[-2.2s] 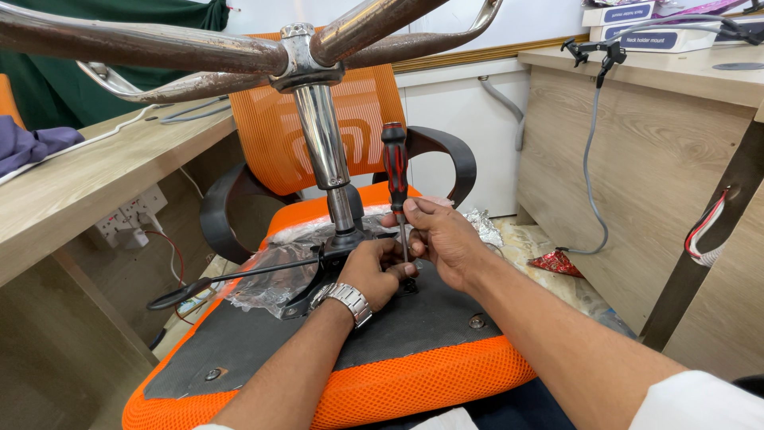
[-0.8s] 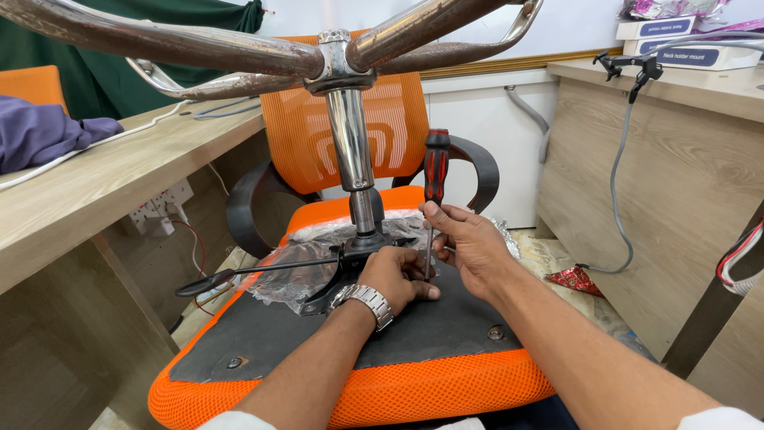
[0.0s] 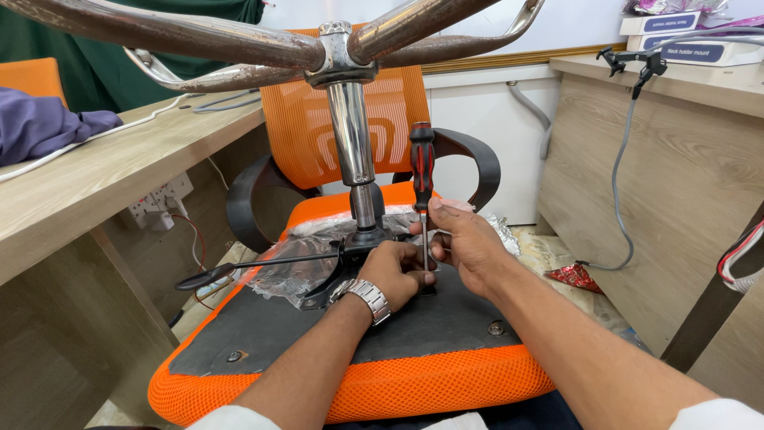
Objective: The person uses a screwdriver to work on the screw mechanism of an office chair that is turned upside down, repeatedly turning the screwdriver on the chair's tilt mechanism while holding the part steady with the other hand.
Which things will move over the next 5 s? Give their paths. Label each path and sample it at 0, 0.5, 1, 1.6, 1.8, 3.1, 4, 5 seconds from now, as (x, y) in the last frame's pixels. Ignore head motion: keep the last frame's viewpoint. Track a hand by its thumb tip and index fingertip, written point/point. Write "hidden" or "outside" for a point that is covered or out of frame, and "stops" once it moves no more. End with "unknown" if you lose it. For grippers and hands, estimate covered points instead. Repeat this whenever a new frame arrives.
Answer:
left hand: (434, 279)/(429, 273) (432, 276)/(426, 272) (433, 272)/(426, 271) (435, 272)/(428, 271) (432, 268)/(428, 270) (430, 278)/(423, 271) (432, 263)/(428, 265) (432, 272)/(426, 267)

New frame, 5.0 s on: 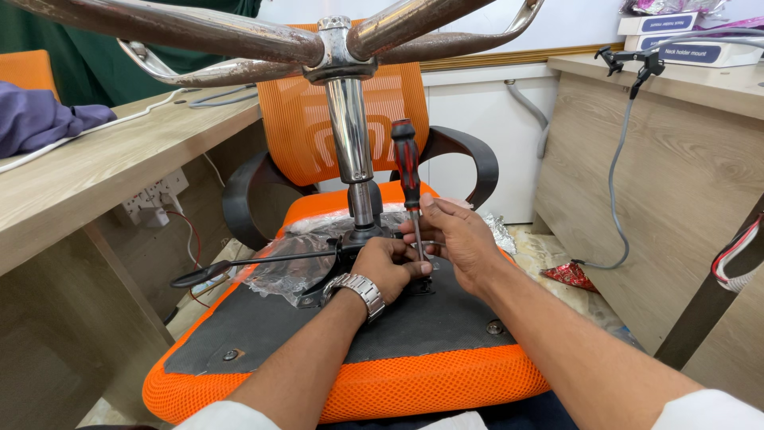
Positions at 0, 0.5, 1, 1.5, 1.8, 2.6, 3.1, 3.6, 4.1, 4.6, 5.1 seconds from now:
red and black screwdriver: (409, 183) (412, 181) (418, 180) (422, 179) (421, 179) (429, 178) (432, 179) (431, 179) (423, 180) (415, 179) (429, 180)
left hand: (429, 269)/(424, 264) (432, 273)/(429, 268) (435, 266)/(428, 269) (433, 273)/(427, 271) (432, 276)/(423, 272) (435, 286)/(428, 276) stops
right hand: (425, 196)/(412, 211) (426, 201)/(414, 204) (428, 197)/(413, 214) (431, 192)/(413, 214) (427, 197)/(415, 212) (437, 186)/(413, 210) (435, 190)/(417, 205) (439, 189)/(424, 205) (414, 217)/(412, 208) (427, 194)/(417, 211) (435, 191)/(418, 203)

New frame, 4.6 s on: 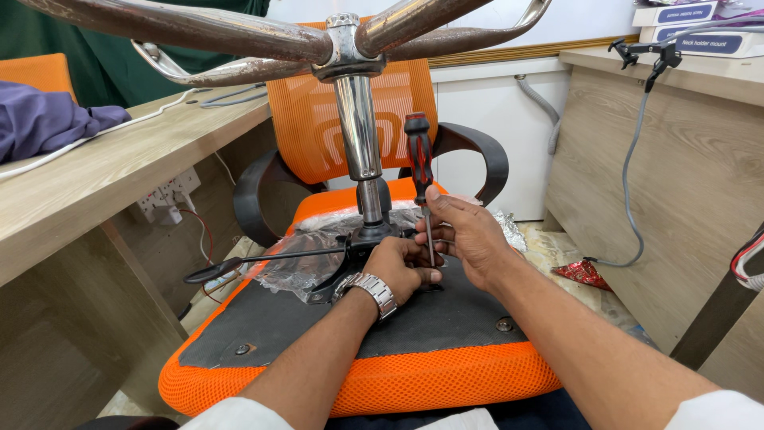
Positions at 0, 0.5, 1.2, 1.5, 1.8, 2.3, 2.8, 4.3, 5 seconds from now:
red and black screwdriver: (423, 176) (436, 176) (440, 175) (441, 173) (440, 173) (441, 173) (421, 176) (425, 171) (436, 172)
right hand: (435, 190)/(425, 208) (443, 188)/(426, 199) (439, 188)/(428, 198) (442, 186)/(428, 198) (441, 187)/(427, 200) (440, 186)/(425, 196) (417, 221)/(418, 208) (430, 181)/(419, 191) (425, 194)/(424, 201)

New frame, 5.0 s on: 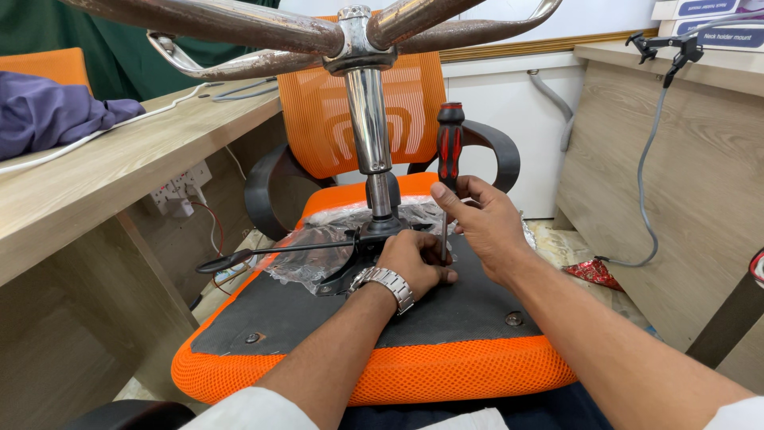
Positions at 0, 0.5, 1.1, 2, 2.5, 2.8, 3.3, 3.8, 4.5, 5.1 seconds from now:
left hand: (453, 279)/(445, 263) (452, 258)/(453, 246) (457, 264)/(443, 250) (455, 258)/(452, 244) (454, 263)/(452, 257) (455, 275)/(448, 259) (452, 280)/(455, 261) (451, 281)/(449, 265) (457, 282)/(437, 271) (456, 280)/(442, 272)
right hand: (438, 189)/(436, 197) (458, 184)/(444, 200) (452, 184)/(438, 202) (448, 176)/(436, 195) (453, 180)/(435, 180) (455, 184)/(439, 188) (446, 191)/(440, 190) (435, 208)/(433, 196) (444, 189)/(433, 199) (455, 182)/(442, 192)

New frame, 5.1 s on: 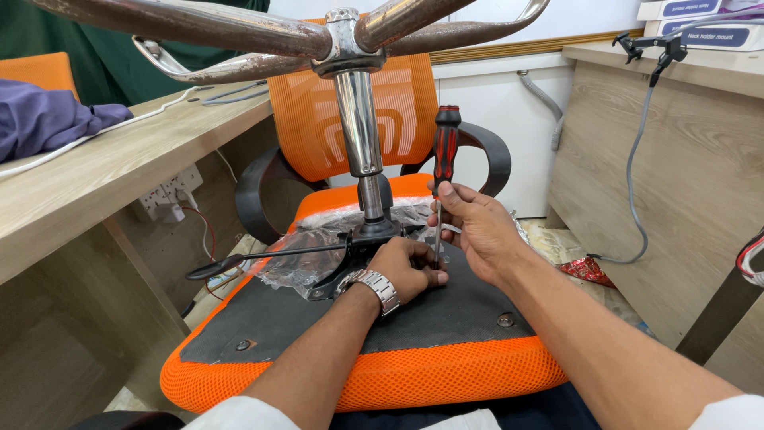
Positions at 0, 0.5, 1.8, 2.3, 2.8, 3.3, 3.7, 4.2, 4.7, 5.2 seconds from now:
red and black screwdriver: (444, 168) (438, 169) (430, 173) (442, 169) (437, 171) (448, 171) (426, 186) (446, 173) (449, 167) (438, 167)
left hand: (448, 281)/(434, 273) (448, 281)/(439, 268) (442, 260)/(439, 251) (445, 257)/(441, 246) (445, 254)/(440, 247) (446, 256)/(445, 243) (441, 279)/(445, 257) (438, 283)/(441, 259) (442, 275)/(437, 259) (445, 281)/(439, 261)
right hand: (445, 183)/(433, 193) (443, 182)/(431, 195) (444, 184)/(430, 196) (445, 185)/(429, 195) (440, 187)/(428, 196) (453, 182)/(432, 191) (433, 199)/(419, 197) (445, 186)/(432, 191) (450, 181)/(432, 192) (444, 179)/(427, 201)

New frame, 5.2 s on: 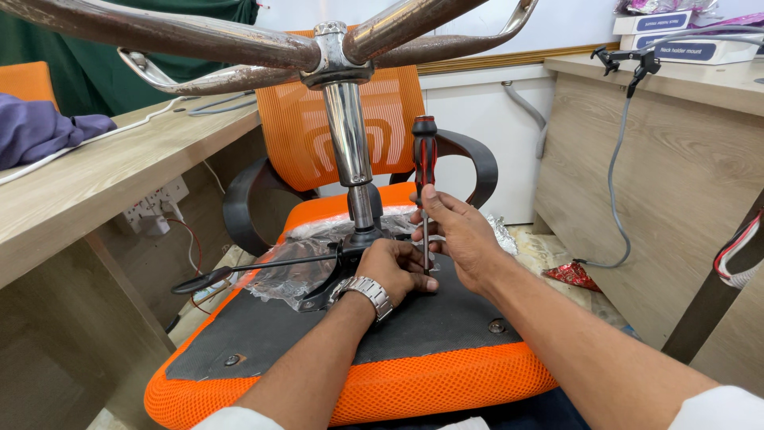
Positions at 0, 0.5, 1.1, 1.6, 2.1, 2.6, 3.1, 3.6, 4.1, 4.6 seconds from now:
left hand: (434, 289)/(427, 270) (434, 283)/(431, 273) (443, 292)/(417, 286) (438, 290)/(421, 282) (441, 292)/(419, 283) (438, 296)/(417, 289) (436, 293)/(418, 283) stops

